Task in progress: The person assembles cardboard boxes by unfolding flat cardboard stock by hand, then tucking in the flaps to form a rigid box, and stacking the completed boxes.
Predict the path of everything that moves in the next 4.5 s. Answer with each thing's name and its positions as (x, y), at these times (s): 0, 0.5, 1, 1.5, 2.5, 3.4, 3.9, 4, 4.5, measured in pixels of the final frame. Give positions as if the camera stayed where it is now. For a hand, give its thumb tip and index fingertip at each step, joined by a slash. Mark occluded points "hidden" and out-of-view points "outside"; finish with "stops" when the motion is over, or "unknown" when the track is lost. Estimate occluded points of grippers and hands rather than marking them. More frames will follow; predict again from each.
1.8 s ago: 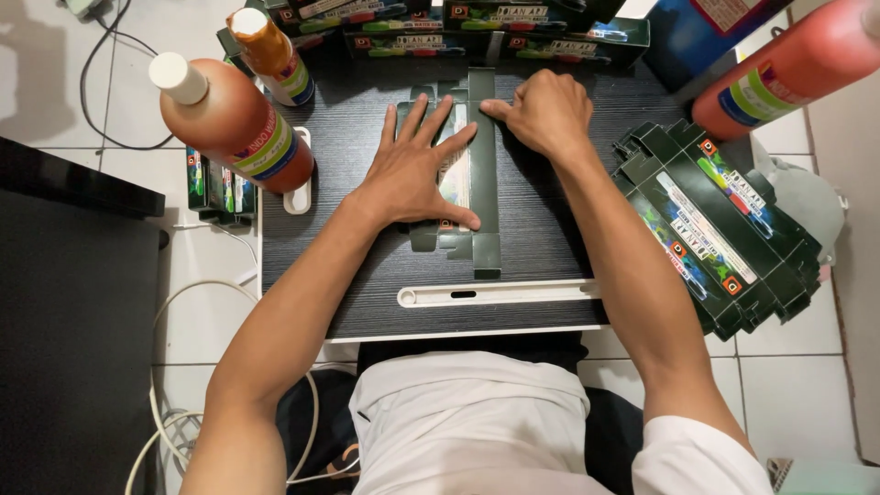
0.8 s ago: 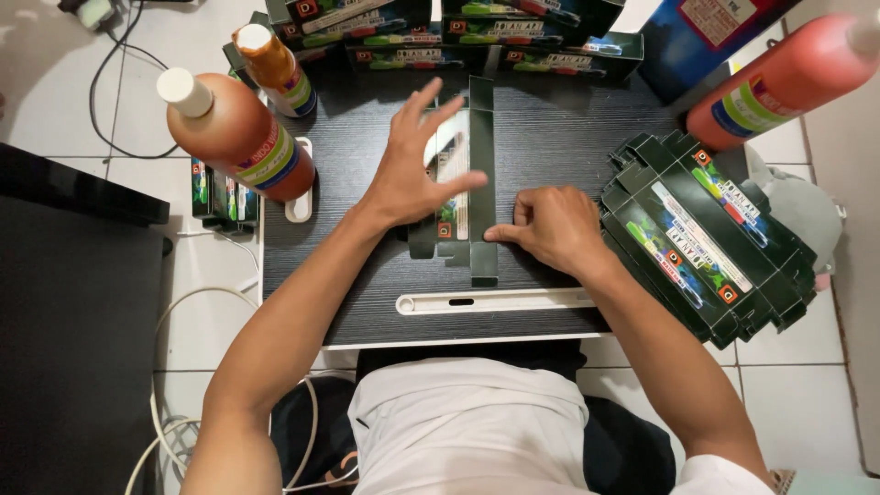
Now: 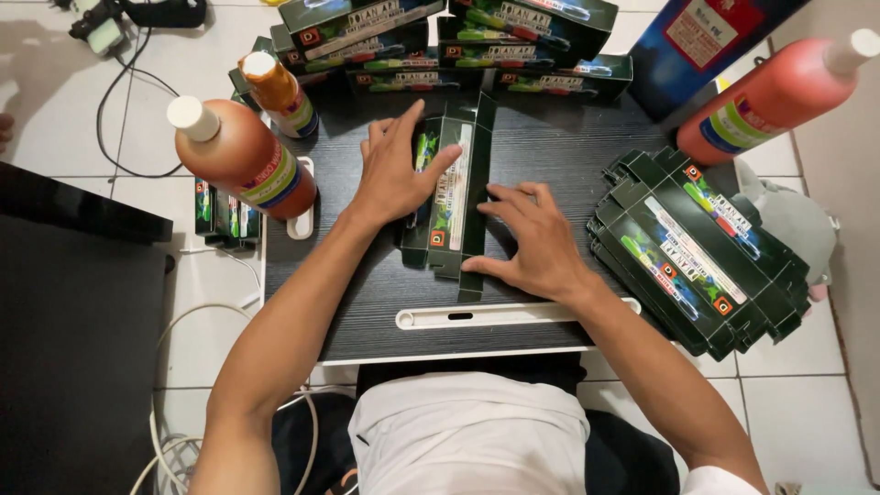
dark green printed cardboard box blank with white inside: (448, 193) (451, 198) (491, 175) (452, 169) (463, 167) (459, 163) (478, 151) (479, 137) (468, 182)
left hand: (459, 153)/(421, 105) (413, 133)/(384, 100) (472, 240)/(434, 121) (472, 229)/(468, 221) (465, 226)/(443, 207) (471, 230)/(469, 210) (438, 154)/(432, 156) (413, 137)/(399, 134) (413, 135)/(399, 129)
right hand: (463, 265)/(480, 209) (475, 257)/(479, 190) (554, 193)/(547, 168) (508, 181)/(527, 158) (475, 221)/(489, 187) (486, 202)/(488, 184) (600, 143)/(649, 105) (598, 141)/(616, 104) (515, 188)/(532, 160)

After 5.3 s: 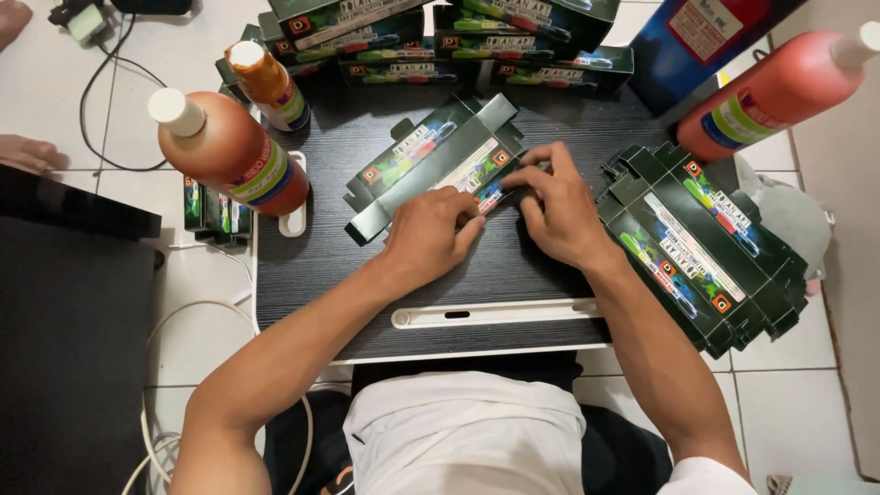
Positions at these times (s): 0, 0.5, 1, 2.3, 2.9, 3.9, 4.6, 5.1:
left hand: (478, 222)/(470, 220) (471, 224)/(472, 206) (476, 210)/(448, 195) (449, 255)/(437, 185) (470, 229)/(438, 183) (452, 257)/(439, 185) (452, 258)/(440, 187) (492, 234)/(461, 196)
right hand: (528, 193)/(504, 185) (496, 189)/(495, 172) (482, 189)/(517, 174) (512, 153)/(544, 167) (489, 188)/(528, 162) (487, 165)/(542, 133) (512, 156)/(544, 143) (520, 168)/(528, 164)

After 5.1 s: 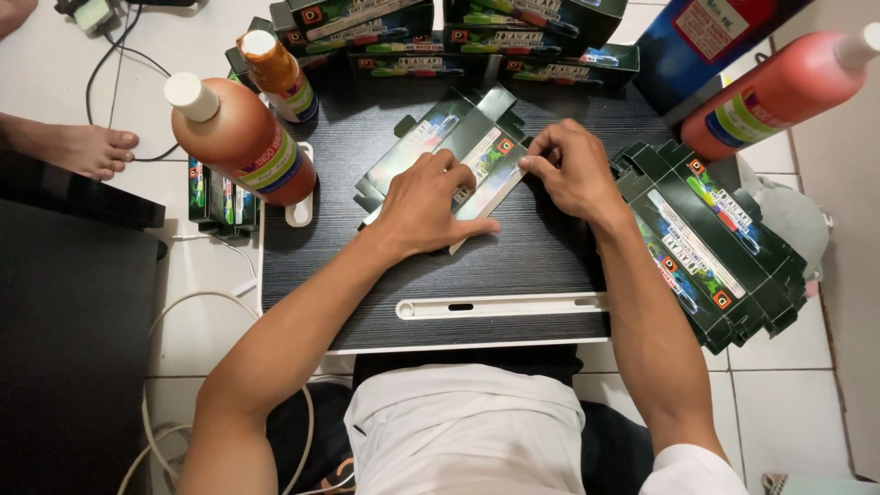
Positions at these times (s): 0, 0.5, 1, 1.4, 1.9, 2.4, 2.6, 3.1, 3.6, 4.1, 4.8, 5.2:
dark green printed cardboard box blank with white inside: (445, 168) (451, 181) stops
left hand: (497, 229)/(466, 191) (476, 206)/(468, 157) (472, 203)/(461, 180) (475, 223)/(462, 179) (458, 244)/(462, 182) (451, 249)/(463, 178) stops
right hand: (524, 163)/(533, 159) (495, 153)/(511, 118) (472, 181)/(487, 143) (485, 171)/(509, 133) (494, 146)/(518, 129) (498, 145)/(523, 131) (493, 156)/(523, 145) (475, 203)/(506, 197) (461, 247)/(494, 233) (465, 233)/(501, 208) (490, 177)/(523, 159) (495, 152)/(526, 148)

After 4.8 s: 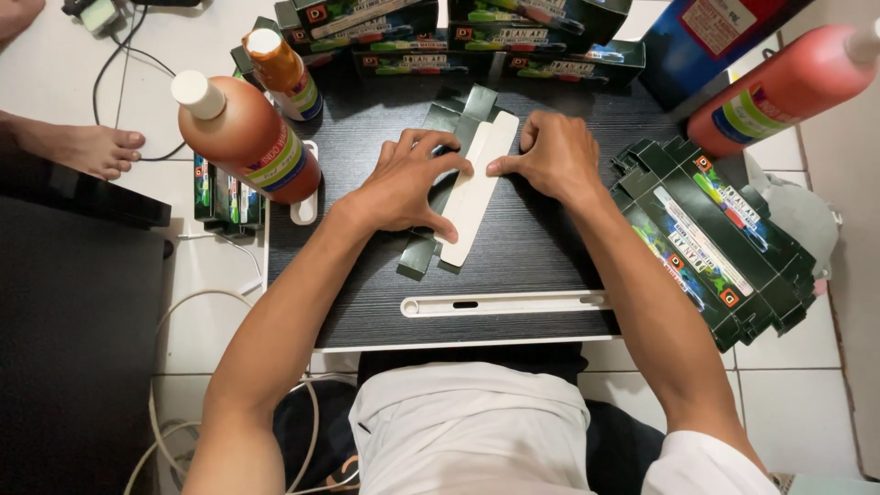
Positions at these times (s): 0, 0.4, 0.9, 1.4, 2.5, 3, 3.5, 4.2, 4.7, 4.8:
dark green printed cardboard box blank with white inside: (459, 180) (458, 179) (454, 178) (460, 189) (468, 198) stops
left hand: (453, 246)/(467, 177) (453, 246)/(467, 176) (451, 244)/(463, 177) (494, 211)/(468, 157) (472, 197)/(431, 124) (474, 209)/(470, 157) (477, 232)/(470, 153) stops
right hand: (494, 176)/(527, 158) (499, 150)/(530, 147) (500, 146)/(510, 116) (520, 114)/(526, 114) (467, 157)/(475, 136) (498, 140)/(499, 126) (484, 130)/(503, 124) (478, 150)/(503, 147) (483, 149)/(510, 152) (484, 156)/(511, 160)

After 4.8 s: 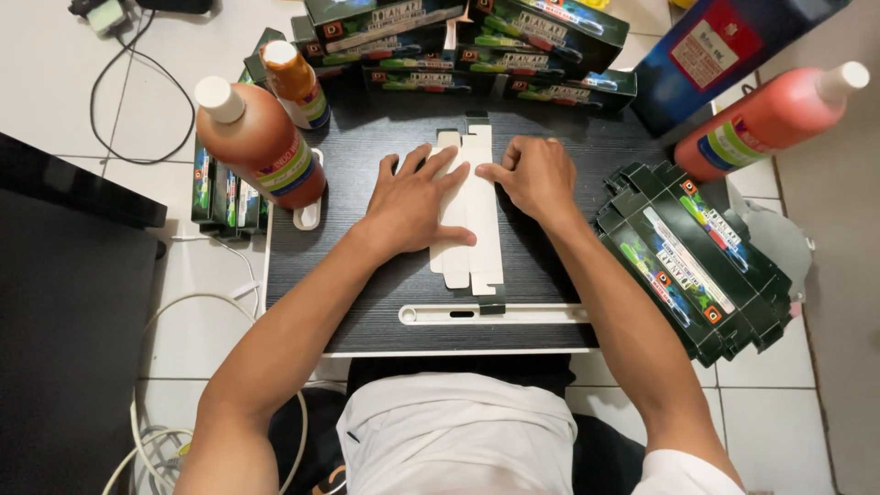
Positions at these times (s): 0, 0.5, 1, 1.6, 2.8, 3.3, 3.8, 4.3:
right hand: (483, 173)/(509, 178) (487, 213)/(512, 217) (490, 263)/(512, 230) (480, 218)/(509, 195) (478, 149)/(508, 162) (479, 178)/(509, 188) (483, 214)/(514, 222) (485, 256)/(519, 259)

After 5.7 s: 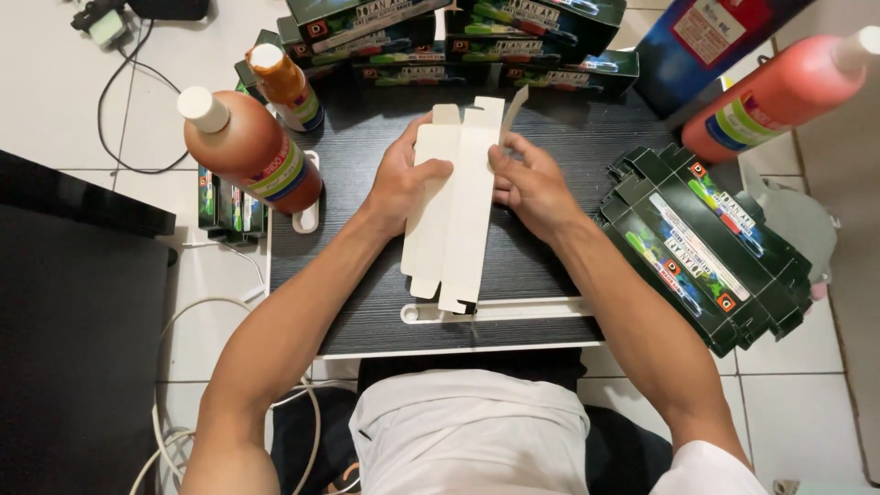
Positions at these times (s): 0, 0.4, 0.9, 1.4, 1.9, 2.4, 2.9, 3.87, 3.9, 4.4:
left hand: (448, 166)/(442, 113) (436, 159)/(412, 108) (433, 168)/(394, 94) (473, 221)/(468, 159) (474, 228)/(468, 160) (473, 228)/(466, 160) (473, 229)/(465, 161) (476, 254)/(464, 159) stops
right hand: (492, 144)/(486, 132) (476, 153)/(492, 129) (475, 163)/(509, 121) (490, 147)/(508, 136) (491, 155)/(517, 160) (488, 195)/(519, 203) (491, 246)/(518, 246) (486, 217)/(517, 204) (486, 213)/(518, 201) (486, 170)/(519, 164)

